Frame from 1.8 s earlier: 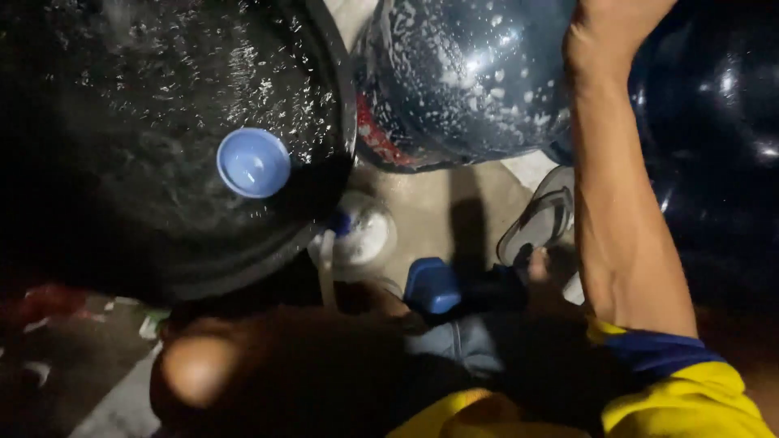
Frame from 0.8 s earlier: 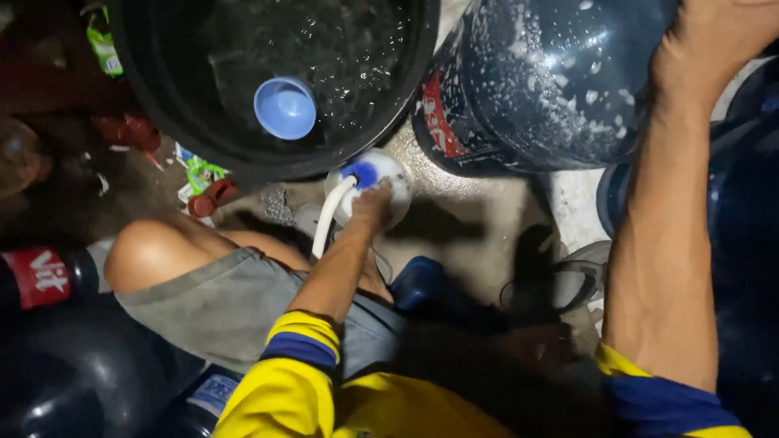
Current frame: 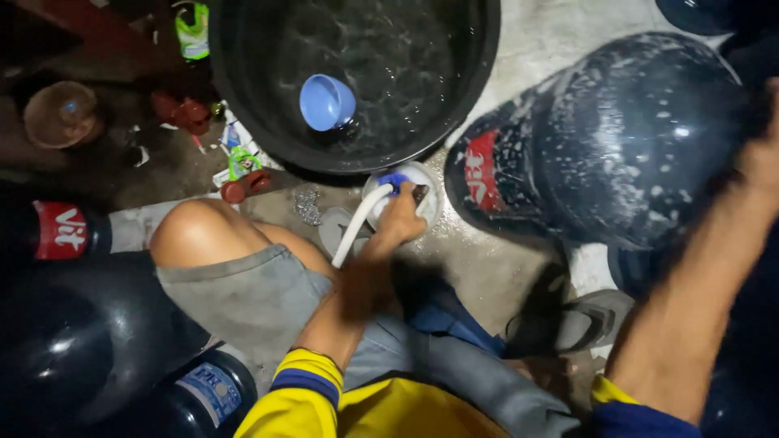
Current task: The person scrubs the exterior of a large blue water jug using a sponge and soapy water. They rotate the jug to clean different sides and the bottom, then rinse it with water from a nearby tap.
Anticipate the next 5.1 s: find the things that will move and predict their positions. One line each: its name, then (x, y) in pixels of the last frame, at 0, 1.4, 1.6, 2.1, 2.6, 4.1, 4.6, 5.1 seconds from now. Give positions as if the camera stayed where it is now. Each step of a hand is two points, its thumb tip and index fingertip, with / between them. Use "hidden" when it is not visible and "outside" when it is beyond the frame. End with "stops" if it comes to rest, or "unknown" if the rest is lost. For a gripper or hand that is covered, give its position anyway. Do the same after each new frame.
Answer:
soapy blue water jug with red label: (596, 146) (636, 179) (640, 170) (618, 155) (619, 152) hidden hidden (742, 350)
yellow sponge with dark scouring pad: (420, 196) (548, 135) (539, 125) (521, 133) (540, 151) (647, 248) (605, 223) (562, 197)
left hand: (421, 218)/(412, 186) (551, 142)/(541, 96) (548, 134)/(538, 90) (532, 150)/(528, 124) (546, 162)/(536, 123) (660, 261)/(664, 221) unknown
right hand: (727, 120)/(749, 68) outside outside outside outside unknown

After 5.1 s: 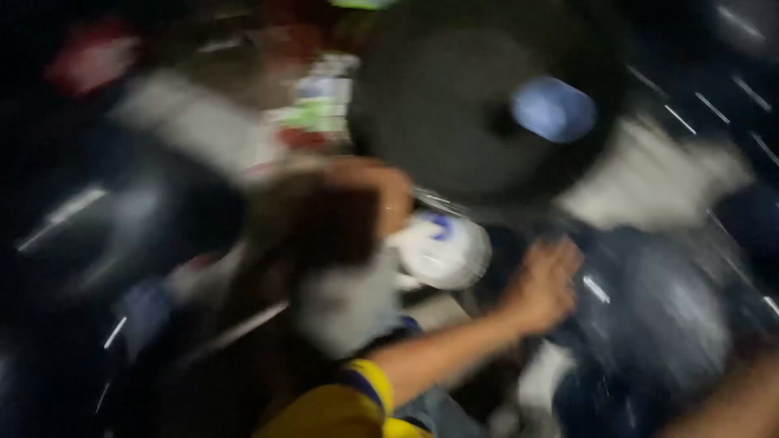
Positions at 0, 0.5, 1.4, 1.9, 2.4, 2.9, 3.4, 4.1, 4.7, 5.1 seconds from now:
soapy blue water jug with red label: (639, 310) (531, 163) (551, 182) (558, 173) (559, 167) (548, 180) (552, 178) (555, 191) (546, 192) (558, 173)
yellow sponge with dark scouring pad: (498, 208) (458, 188) (488, 155) (481, 129) (489, 129) (446, 182) (518, 256) (459, 155) (450, 139) (480, 197)
left hand: (564, 291)/(574, 255) (466, 180)/(439, 147) (494, 150)/(486, 105) (489, 148)/(476, 99) (500, 164)/(481, 113) (458, 183)/(431, 131) (525, 241)/(518, 219) (471, 138)/(452, 108) (462, 144)/(457, 115) (492, 191)/(483, 182)
right hand: (728, 180)/(763, 183) (674, 94)/(695, 102) (675, 138)/(707, 129) (687, 130)/(701, 134) (696, 131)/(711, 154) (664, 177)/(688, 160) (724, 146)/(733, 158) (716, 161)/(723, 156) (703, 155)/(711, 146) (728, 132)/(727, 135)

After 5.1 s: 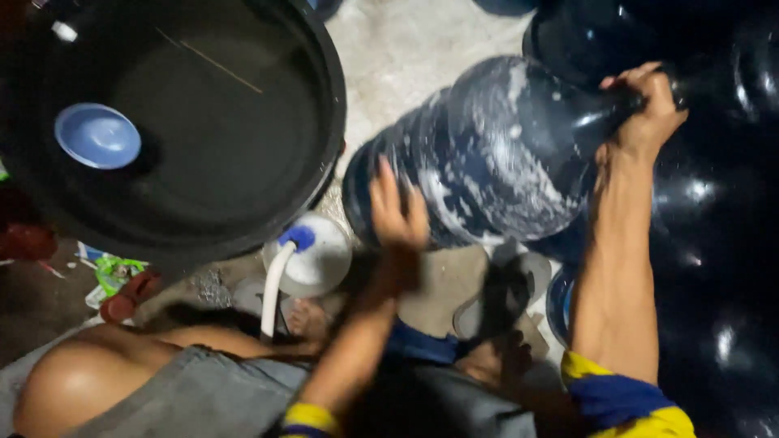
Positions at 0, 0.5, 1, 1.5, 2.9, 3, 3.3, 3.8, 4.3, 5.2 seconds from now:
soapy blue water jug with red label: (487, 156) (473, 138) (453, 162) (462, 157) (434, 129) (432, 133) (439, 138) (428, 133) (428, 143) (435, 123)
yellow sponge with dark scouring pad: (405, 201) (409, 217) (386, 212) (372, 186) (357, 174) (356, 173) (413, 187) (381, 192) (350, 198) (412, 208)
left hand: (415, 192)/(405, 185) (423, 219)/(390, 191) (399, 211)/(367, 178) (384, 185)/(362, 149) (433, 178)/(430, 146) (374, 165)/(361, 140) (416, 192)/(394, 149) (433, 228)/(429, 197) (364, 205)/(338, 158) (420, 216)/(399, 176)
right hand: (637, 77)/(637, 81) (606, 38)/(602, 47) (502, 9)/outside (563, 122)/(552, 103) (473, 168)/(493, 170) (467, 169)/(492, 172) (484, 171)/(499, 177) (462, 167)/(484, 173) (469, 204)/(445, 203) (455, 185)/(486, 170)

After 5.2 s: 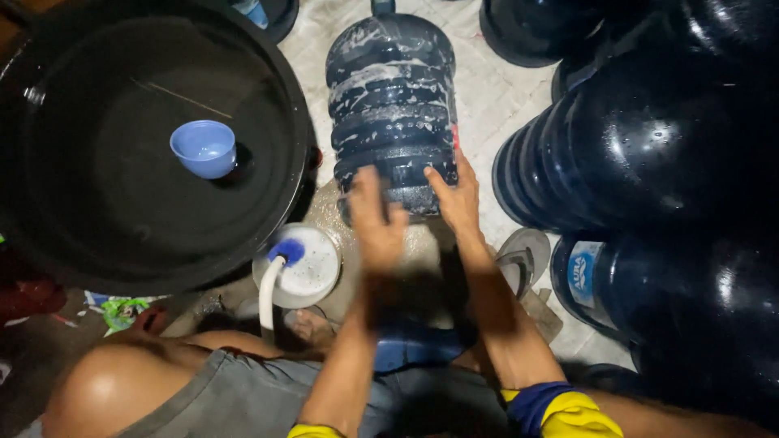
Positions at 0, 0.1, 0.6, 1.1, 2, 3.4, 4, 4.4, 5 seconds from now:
soapy blue water jug with red label: (393, 112) (389, 109) (373, 110) (367, 113) (378, 110) (384, 107) (379, 108) (379, 103) (405, 112)
yellow sponge with dark scouring pad: (383, 198) hidden hidden hidden hidden (407, 198) (450, 210) (447, 199) (478, 189)
left hand: (393, 206)/(364, 169) (423, 206)/(408, 166) (391, 215)/(376, 178) (354, 193)/(348, 177) (395, 197)/(390, 161) (382, 199)/(392, 180) (378, 202)/(387, 180) (360, 199)/(368, 178) (384, 201)/(376, 177)
right hand: (423, 169)/(454, 150) (415, 169)/(447, 147) (389, 178)/(432, 145) (405, 170)/(419, 143) (425, 172)/(430, 153) (408, 193)/(430, 170) (439, 193)/(466, 186) (433, 189)/(463, 176) (469, 183)/(498, 158)

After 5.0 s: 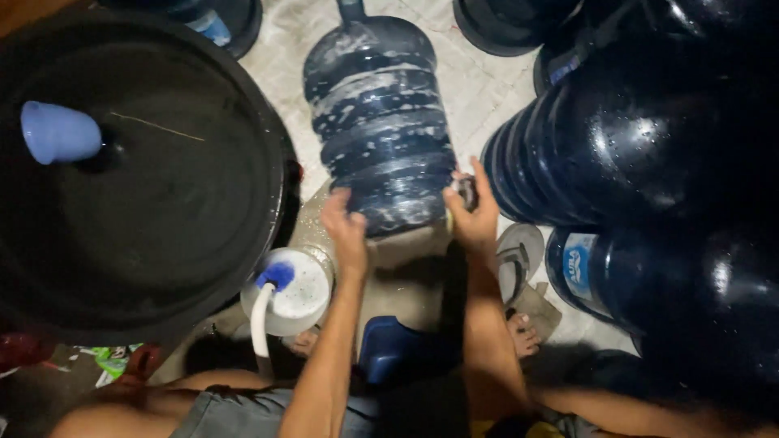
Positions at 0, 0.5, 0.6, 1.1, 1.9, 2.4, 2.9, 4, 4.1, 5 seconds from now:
soapy blue water jug with red label: (380, 124) (388, 126) (392, 128) (380, 125) (372, 119) (358, 123) (348, 121) (374, 122) (368, 122) (377, 125)
yellow sponge with dark scouring pad: (463, 197) (482, 207) (486, 206) (439, 186) (426, 150) (400, 156) hidden hidden hidden (332, 206)
left hand: (367, 218)/(356, 193) (365, 201)/(344, 202) (389, 207)/(354, 200) (386, 199)/(366, 165) (383, 191)/(359, 153) (411, 167)/(393, 141) (376, 169)/(353, 141) (392, 180)/(385, 151) (363, 188)/(350, 159) (365, 207)/(341, 186)
right hand: (452, 192)/(480, 164) (479, 186)/(496, 164) (479, 185)/(495, 165) (422, 172)/(449, 140) (415, 133)/(445, 105) (410, 162)/(405, 134) (377, 166)/(399, 137) (404, 159)/(431, 130) (386, 166)/(423, 129) (394, 174)/(448, 127)

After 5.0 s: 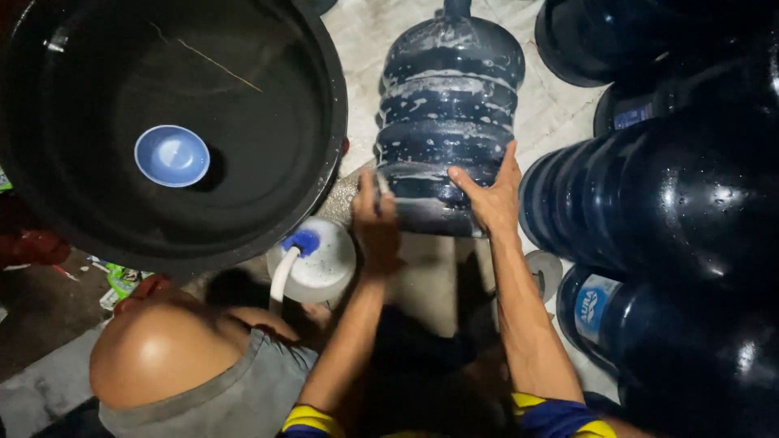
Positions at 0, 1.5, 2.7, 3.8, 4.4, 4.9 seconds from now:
soapy blue water jug with red label: (447, 124) (476, 151) (487, 145) (475, 145) (460, 149) (473, 179)
yellow sponge with dark scouring pad: (381, 191) (374, 196) (395, 149) (395, 138) (371, 147) (335, 98)
left hand: (412, 201)/(395, 174) (375, 185)/(361, 169) (417, 162)/(404, 139) (403, 130)/(397, 120) (381, 158)/(366, 126) (346, 118)/(328, 79)
right hand: (452, 176)/(515, 144) (507, 182)/(524, 185) (453, 199)/(535, 170) (459, 207)/(536, 161) (544, 197)/(526, 193) (573, 189)/(589, 139)

